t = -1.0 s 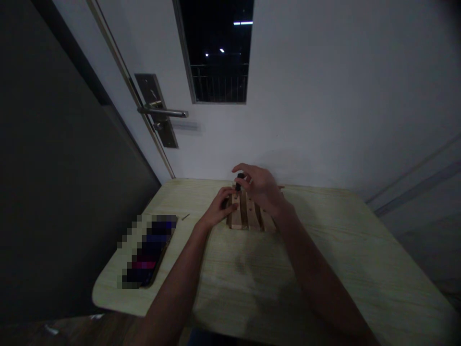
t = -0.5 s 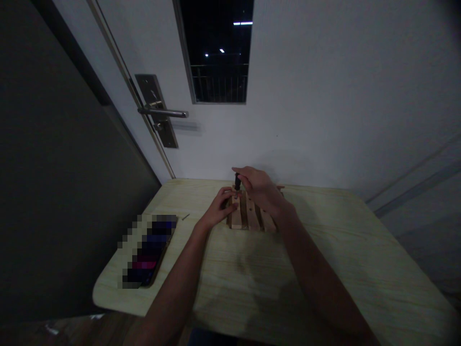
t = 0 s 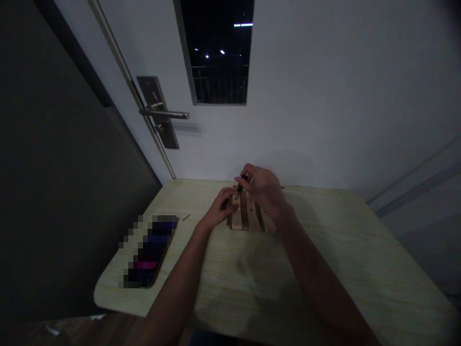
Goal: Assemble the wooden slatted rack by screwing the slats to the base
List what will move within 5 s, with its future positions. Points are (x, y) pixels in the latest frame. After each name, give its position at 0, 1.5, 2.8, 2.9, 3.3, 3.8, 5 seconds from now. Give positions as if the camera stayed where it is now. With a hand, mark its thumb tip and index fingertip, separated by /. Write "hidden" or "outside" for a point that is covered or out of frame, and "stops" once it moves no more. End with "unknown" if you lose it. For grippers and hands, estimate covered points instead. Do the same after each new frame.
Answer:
right hand: (237, 179)/(241, 179) (237, 176)/(236, 176) (239, 177)/(235, 175) (240, 178)/(234, 174) (238, 178)/(236, 175) (237, 178)/(234, 175) (239, 183)/(230, 173)

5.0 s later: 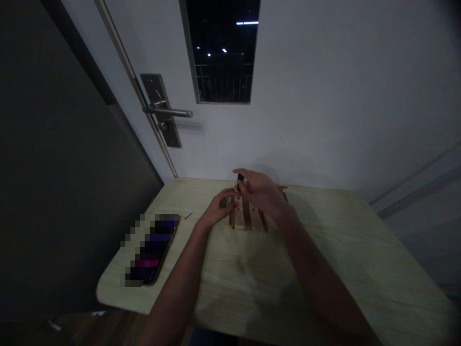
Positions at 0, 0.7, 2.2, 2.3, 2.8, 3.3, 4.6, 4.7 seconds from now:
left hand: (239, 204)/(241, 195) (238, 204)/(241, 195) (232, 197)/(234, 196) (230, 195)/(231, 194) (226, 190)/(224, 189) (226, 189)/(224, 188) (232, 195)/(231, 189) (232, 195)/(230, 188)
right hand: (241, 182)/(232, 172) (243, 181)/(235, 172) (239, 181)/(234, 179) (238, 181)/(233, 178) (236, 191)/(235, 189) (228, 187)/(229, 183) (237, 177)/(227, 169) (236, 178)/(229, 172)

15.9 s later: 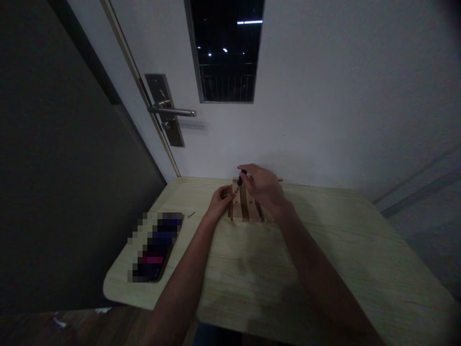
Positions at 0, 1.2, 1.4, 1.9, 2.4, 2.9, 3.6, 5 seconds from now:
left hand: (235, 195)/(233, 188) (235, 195)/(232, 188) (235, 195)/(233, 188) (235, 195)/(232, 188) (235, 195)/(233, 188) (235, 195)/(233, 187) (235, 195)/(233, 188) (231, 183)/(230, 172)

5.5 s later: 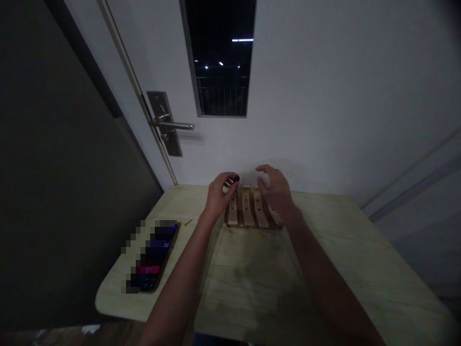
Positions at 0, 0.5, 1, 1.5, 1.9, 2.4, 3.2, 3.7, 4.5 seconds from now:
left hand: (238, 183)/(239, 177) (241, 184)/(240, 179) (245, 183)/(248, 178) (237, 181)/(244, 175) (238, 181)/(242, 178) (239, 183)/(242, 178) (238, 182)/(244, 176) (238, 182)/(243, 176) (239, 182)/(240, 177)
right hand: (260, 179)/(256, 171) (267, 200)/(267, 192) stops

